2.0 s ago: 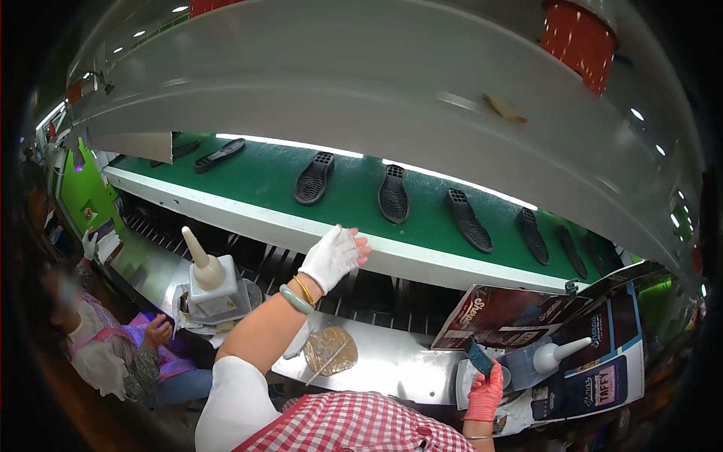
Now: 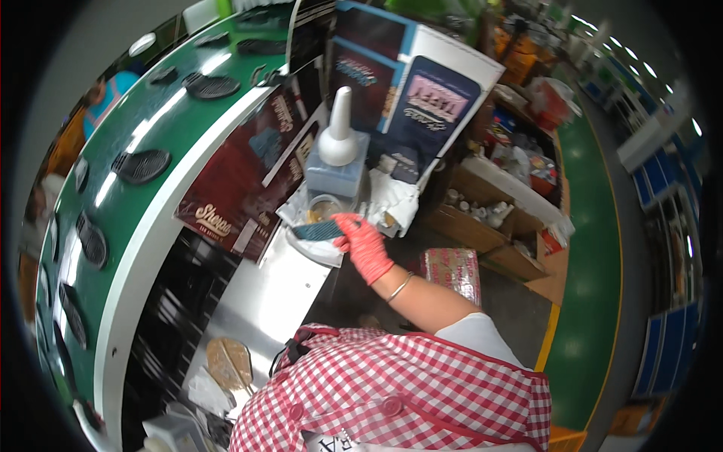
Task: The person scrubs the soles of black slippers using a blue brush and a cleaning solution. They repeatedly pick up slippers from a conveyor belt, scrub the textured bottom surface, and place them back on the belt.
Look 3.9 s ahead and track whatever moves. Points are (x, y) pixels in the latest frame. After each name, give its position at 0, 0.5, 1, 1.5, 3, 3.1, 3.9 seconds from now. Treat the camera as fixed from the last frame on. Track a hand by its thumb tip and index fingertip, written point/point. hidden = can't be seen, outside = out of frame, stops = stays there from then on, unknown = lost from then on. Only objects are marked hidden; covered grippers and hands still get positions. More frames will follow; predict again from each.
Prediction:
blue scrubbing brush: (321, 231) (335, 213) (330, 203) (335, 210) (304, 304) (306, 311) (312, 324)
black slipper sole: hidden (281, 328) (301, 332) (279, 304) (271, 304) (267, 303) (304, 307)
left hand: (86, 411)/(83, 399) (296, 358)/(268, 354) (292, 347)/(307, 334) (274, 326)/(281, 307) (252, 349)/(265, 307) (252, 348)/(259, 307) (258, 325)/(294, 294)
right hand: (342, 217)/(335, 219) (337, 206)/(339, 203) (333, 192)/(333, 192) (336, 201)/(336, 201) (300, 281)/(295, 288) (303, 290)/(299, 297) (300, 306)/(303, 314)

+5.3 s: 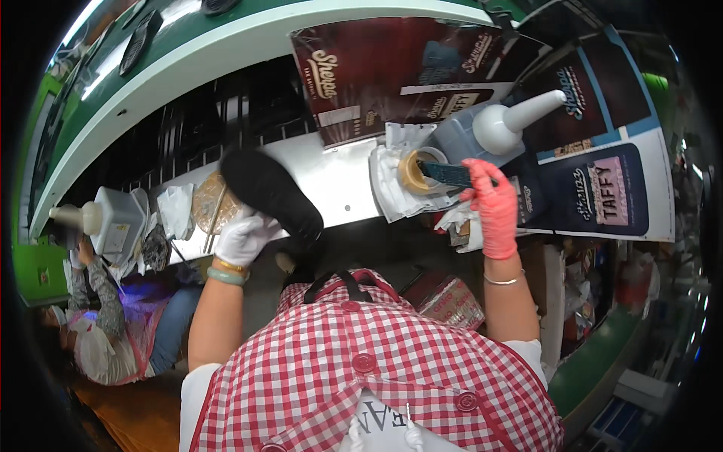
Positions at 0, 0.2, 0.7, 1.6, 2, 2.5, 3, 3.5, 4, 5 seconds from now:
blue scrubbing brush: (450, 174) (442, 177) (436, 183) (355, 211) (379, 176) (368, 202) (356, 241) (340, 264) (314, 257) (355, 262)
black slipper sole: (271, 194) (293, 234) (294, 222) (315, 189) (323, 193) (322, 194) (326, 190) (333, 206) (314, 252) (317, 267)
left hand: (257, 209)/(280, 185) (259, 236)/(296, 235) (264, 236)/(296, 229) (279, 239)/(327, 212) (292, 261)/(334, 221) (290, 249)/(334, 218) (280, 223)/(330, 210) (287, 219)/(330, 207) (294, 220)/(335, 233) (278, 222)/(309, 244)
right hand: (475, 168)/(466, 167) (454, 172)/(452, 171) (457, 175)/(448, 177) (385, 195)/(367, 189) (415, 161)/(395, 155) (399, 180)/(381, 179) (382, 221)/(365, 223) (363, 244)/(349, 243) (316, 237)/(313, 237) (350, 248)/(348, 248)

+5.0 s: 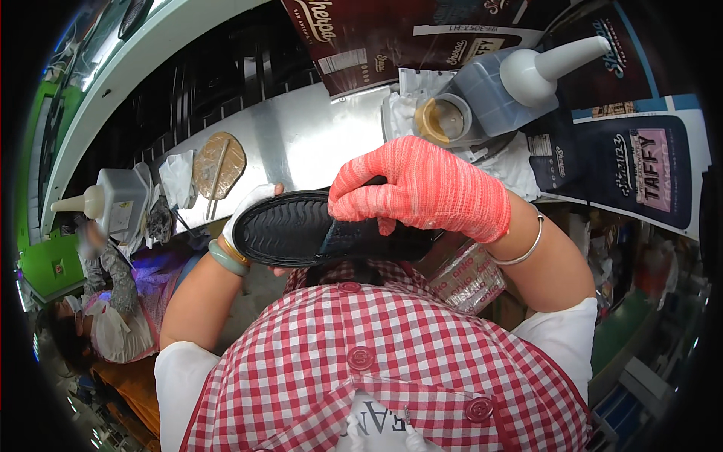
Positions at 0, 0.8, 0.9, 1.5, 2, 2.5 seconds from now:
blue scrubbing brush: (352, 229) (312, 211) (317, 219) (420, 99) (427, 114) (357, 164)
black slipper sole: (322, 229) (319, 215) (317, 211) (300, 181) (128, 133) (80, 67)
left hand: (275, 182)/(310, 204) (302, 166)/(344, 189) (293, 170)/(338, 196) (266, 195)/(296, 186) (86, 185)/(106, 151) (232, 160)/(247, 158)
right hand: (344, 213)/(344, 211) (359, 250)/(344, 223) (365, 253)/(350, 228) (472, 117)/(462, 100) (470, 130)/(463, 119) (396, 167)/(384, 160)

